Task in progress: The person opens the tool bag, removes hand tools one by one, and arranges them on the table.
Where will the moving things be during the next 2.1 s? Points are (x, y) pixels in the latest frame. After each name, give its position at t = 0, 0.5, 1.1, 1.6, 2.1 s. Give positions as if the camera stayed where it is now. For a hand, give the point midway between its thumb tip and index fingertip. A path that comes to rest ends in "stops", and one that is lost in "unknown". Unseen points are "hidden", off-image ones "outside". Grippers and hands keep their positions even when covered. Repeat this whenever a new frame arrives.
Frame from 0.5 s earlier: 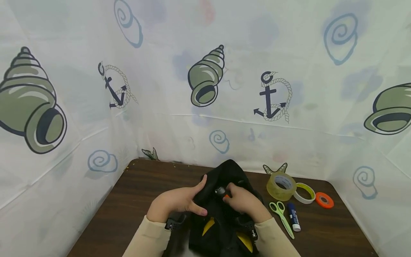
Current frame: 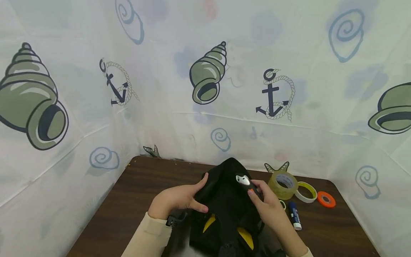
black and orange utility knife: (251, 187) (274, 206) (301, 224) (316, 227) (318, 223)
right hand: (242, 186) (267, 201) (297, 218) (313, 225) (311, 226)

